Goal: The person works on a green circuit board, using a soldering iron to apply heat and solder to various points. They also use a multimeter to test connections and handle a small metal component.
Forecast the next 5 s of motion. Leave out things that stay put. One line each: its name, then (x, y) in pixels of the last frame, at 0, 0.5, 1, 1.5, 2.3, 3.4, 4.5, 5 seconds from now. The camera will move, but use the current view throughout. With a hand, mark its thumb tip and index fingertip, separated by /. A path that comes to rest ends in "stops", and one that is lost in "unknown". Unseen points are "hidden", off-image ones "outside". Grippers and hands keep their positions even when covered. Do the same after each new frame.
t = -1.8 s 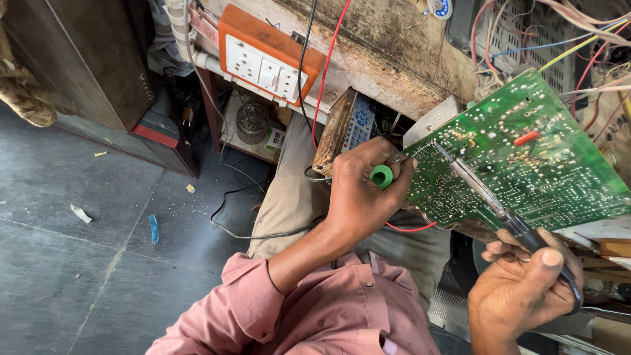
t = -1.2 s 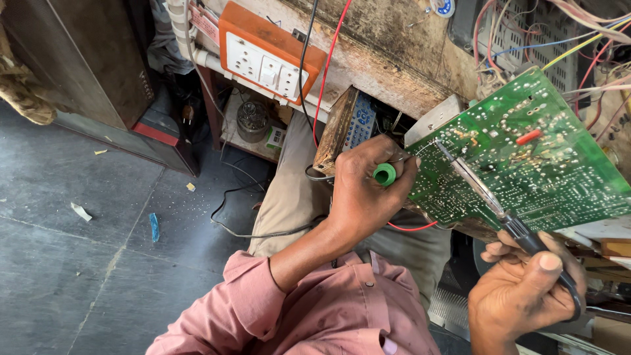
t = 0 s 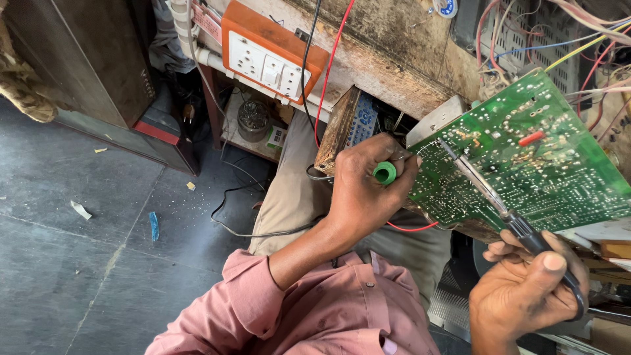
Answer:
soldering iron with black handle: (513, 222) (512, 221) (513, 222) (515, 222) (516, 227) (500, 239) (509, 244) (475, 242)
green solder wire spool: (385, 174) (386, 172) (386, 172) (383, 172) (386, 172) (390, 168) (382, 163) (376, 153)
right hand: (551, 260)/(538, 245) (550, 262)/(542, 245) (551, 263)/(544, 246) (554, 263)/(544, 245) (557, 267)/(548, 251) (526, 286)/(541, 263) (552, 284)/(518, 268) (508, 282)/(499, 260)

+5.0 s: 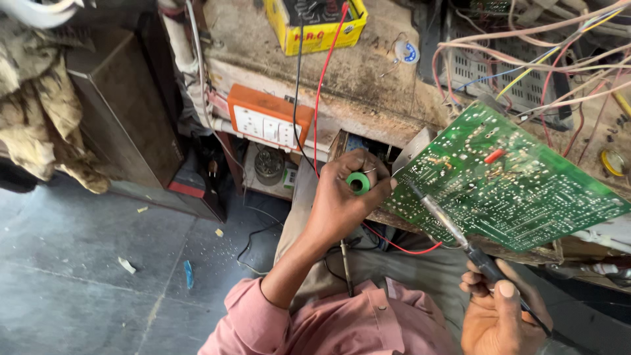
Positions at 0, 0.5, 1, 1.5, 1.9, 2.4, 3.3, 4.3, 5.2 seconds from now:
green solder wire spool: (358, 183) (363, 181) (364, 180) (367, 180) (367, 178) (366, 177) (354, 178) (354, 184) (373, 185)
left hand: (392, 185)/(370, 189) (398, 184)/(376, 190) (399, 182)/(378, 189) (402, 181)/(385, 187) (402, 180)/(381, 187) (401, 179)/(380, 187) (389, 180)/(366, 188) (390, 186)/(370, 193) (407, 185)/(387, 190)
right hand: (510, 289)/(500, 269) (504, 286)/(495, 266) (501, 282)/(494, 262) (496, 284)/(489, 263) (487, 286)/(484, 266) (487, 284)/(483, 266) (493, 285)/(486, 266) (499, 290)/(489, 271) (499, 288)/(491, 269)

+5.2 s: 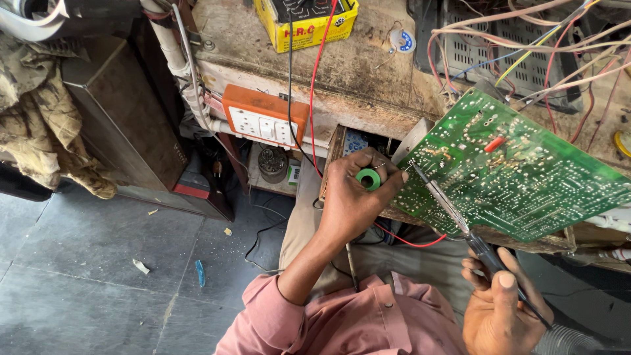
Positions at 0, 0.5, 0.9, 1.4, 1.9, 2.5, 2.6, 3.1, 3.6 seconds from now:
soldering iron with black handle: (475, 243) (473, 241) (473, 241) (473, 242) (473, 241) (533, 265) (545, 265) (526, 259) (517, 256)
green solder wire spool: (368, 179) (368, 180) (369, 179) (368, 179) (348, 178) (390, 211) (402, 215) (393, 216) (363, 204)
green circuit board: (503, 173) (503, 173) (503, 173) (503, 173) (503, 173) (497, 176) (493, 177) (488, 181) (475, 182)
left hand: (402, 177)/(383, 184) (402, 176)/(383, 182) (402, 175)/(385, 182) (403, 175)/(386, 181) (384, 175)/(365, 186) (422, 196)/(411, 210) (433, 201)/(424, 213) (409, 189)/(403, 191) (376, 176)/(371, 181)
right hand: (506, 275)/(498, 255) (506, 276)/(498, 256) (506, 275)/(497, 255) (505, 274)/(496, 254) (506, 274)/(496, 254) (571, 307)/(562, 293) (580, 307)/(576, 293) (538, 290)/(559, 277) (524, 286)/(542, 274)

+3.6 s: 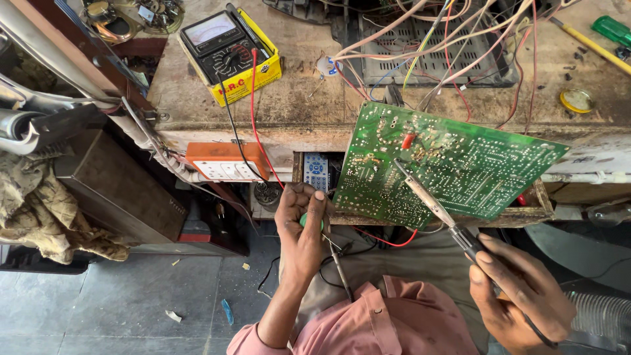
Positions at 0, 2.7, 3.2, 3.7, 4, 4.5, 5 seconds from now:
green solder wire spool: (311, 222) (312, 100) stops
left hand: (318, 193)/(318, 198) (200, 70)/(196, 59) unknown
right hand: (477, 264)/(485, 250) (470, 90)/(470, 101) (332, 199)/(339, 202) (362, 227)/(367, 230) (390, 231)/(392, 233) (420, 248)/(418, 249) (440, 278)/(431, 274)

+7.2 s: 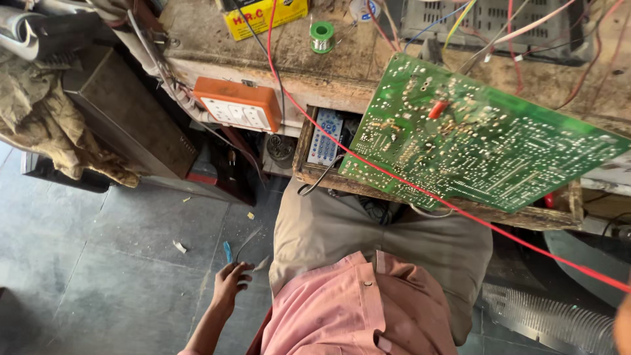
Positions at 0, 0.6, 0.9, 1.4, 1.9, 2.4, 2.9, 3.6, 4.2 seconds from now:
red multimeter probe: hidden (578, 275) outside (562, 275) (486, 221) (483, 219) (494, 241) (487, 219) (485, 217)
grey-black multimeter probe: hidden (214, 317) (200, 309) (196, 221) (337, 232) (396, 226) (374, 226) (404, 225) (403, 223)
left hand: (242, 262)/(249, 264) (228, 286)/(228, 293) (218, 284)/(213, 285) (212, 214)/(203, 206) (367, 211)/(361, 195) (424, 198)/(426, 180) (417, 203)/(406, 186) (435, 190)/(443, 175) (429, 187)/(441, 171)

